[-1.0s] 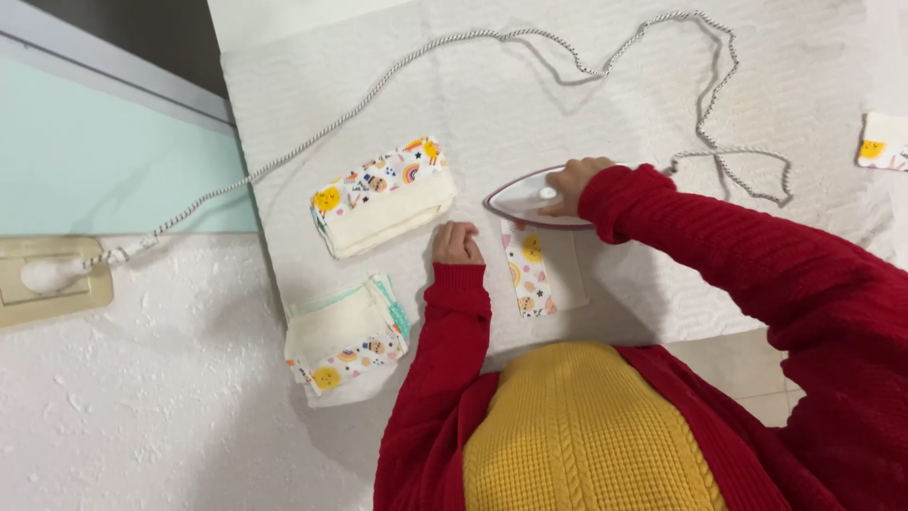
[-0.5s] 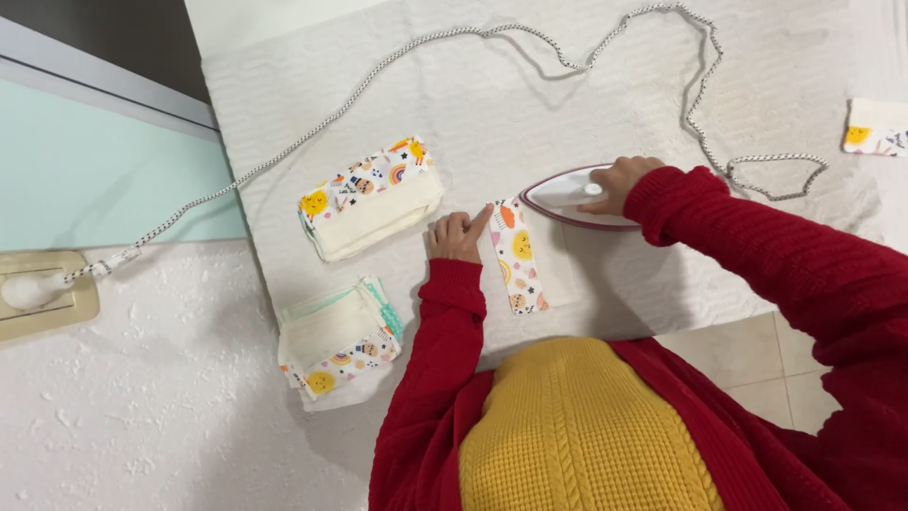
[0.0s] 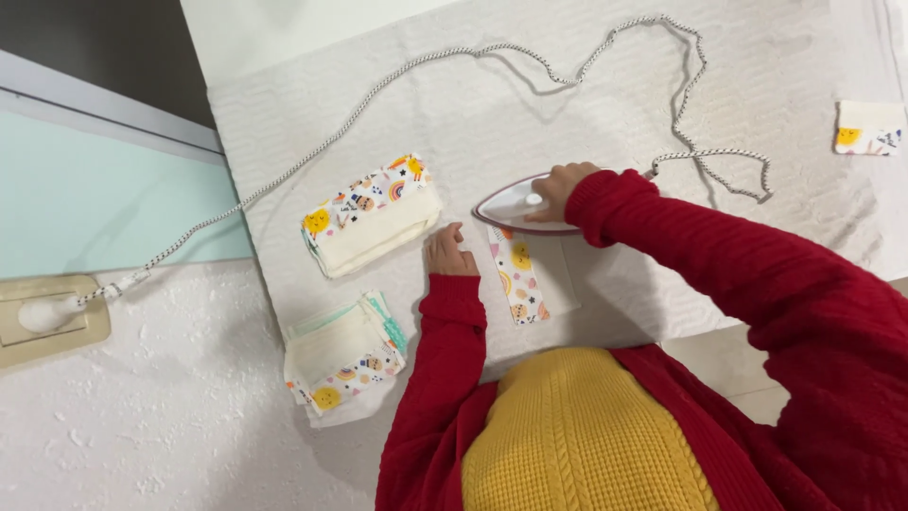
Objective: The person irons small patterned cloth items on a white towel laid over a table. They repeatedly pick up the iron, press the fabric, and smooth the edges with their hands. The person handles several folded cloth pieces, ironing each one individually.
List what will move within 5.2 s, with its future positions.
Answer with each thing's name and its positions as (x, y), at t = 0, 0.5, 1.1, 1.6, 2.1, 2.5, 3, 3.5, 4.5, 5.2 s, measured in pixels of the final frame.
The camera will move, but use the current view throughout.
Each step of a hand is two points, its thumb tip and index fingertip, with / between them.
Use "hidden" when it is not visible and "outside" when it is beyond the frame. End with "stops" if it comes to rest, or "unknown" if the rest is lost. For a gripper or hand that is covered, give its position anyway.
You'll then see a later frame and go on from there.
white and maroon iron: (539, 204) (527, 200) (529, 207) (569, 210) (652, 210) (673, 205) stops
cream cloth with sun print band: (533, 270) (533, 270) (533, 270) (533, 270) (531, 267) (526, 265) (371, 323) (388, 333) stops
cream cloth with sun and rainbow print band: (372, 213) (372, 213) (372, 213) (372, 213) (372, 213) (372, 213) (372, 213) (372, 213) (376, 217) (534, 225)
left hand: (459, 250)/(462, 221) (456, 252)/(449, 223) (457, 251)/(451, 224) (470, 223)/(479, 205) (517, 208)/(513, 204) (505, 219)/(501, 211) (299, 340)/(276, 331) (317, 317)/(295, 307) (393, 219)/(388, 212) (506, 267)/(524, 258)
right hand: (527, 222)/(551, 202) (516, 218)/(541, 196) (522, 226)/(542, 200) (555, 221)/(585, 203) (635, 205)/(677, 184) (541, 247)/(553, 197) (411, 311)/(406, 288) (404, 216)/(402, 208) (409, 215)/(407, 206) (605, 242)/(598, 235)

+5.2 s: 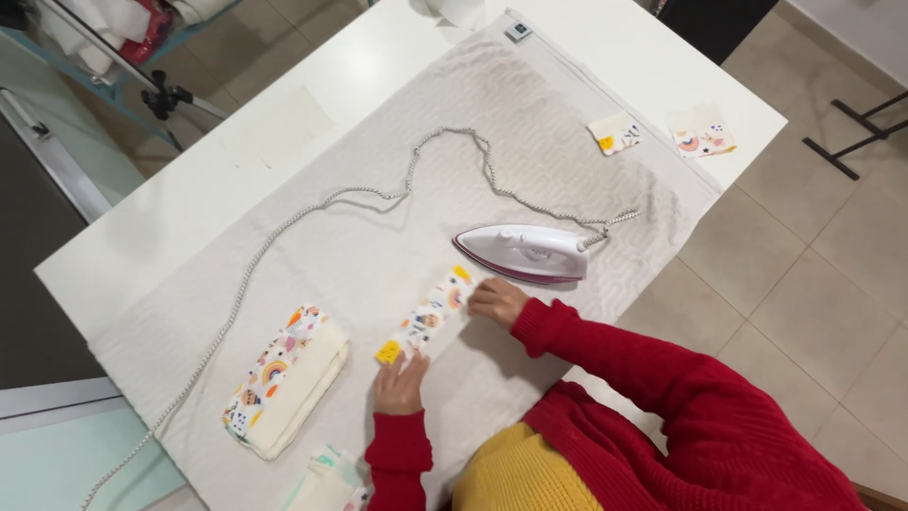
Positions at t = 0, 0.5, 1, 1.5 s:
white and maroon iron: (525, 253) (506, 254) (496, 263) (445, 328)
cream cloth with sun and rainbow print band: (433, 321) (437, 340) stops
left hand: (414, 373)/(424, 357) (407, 365)/(375, 357) (388, 373)/(370, 374) (372, 375)/(361, 385)
right hand: (480, 311)/(471, 308) (497, 242)/(507, 220) (488, 270)/(499, 239) (445, 348)/(461, 319)

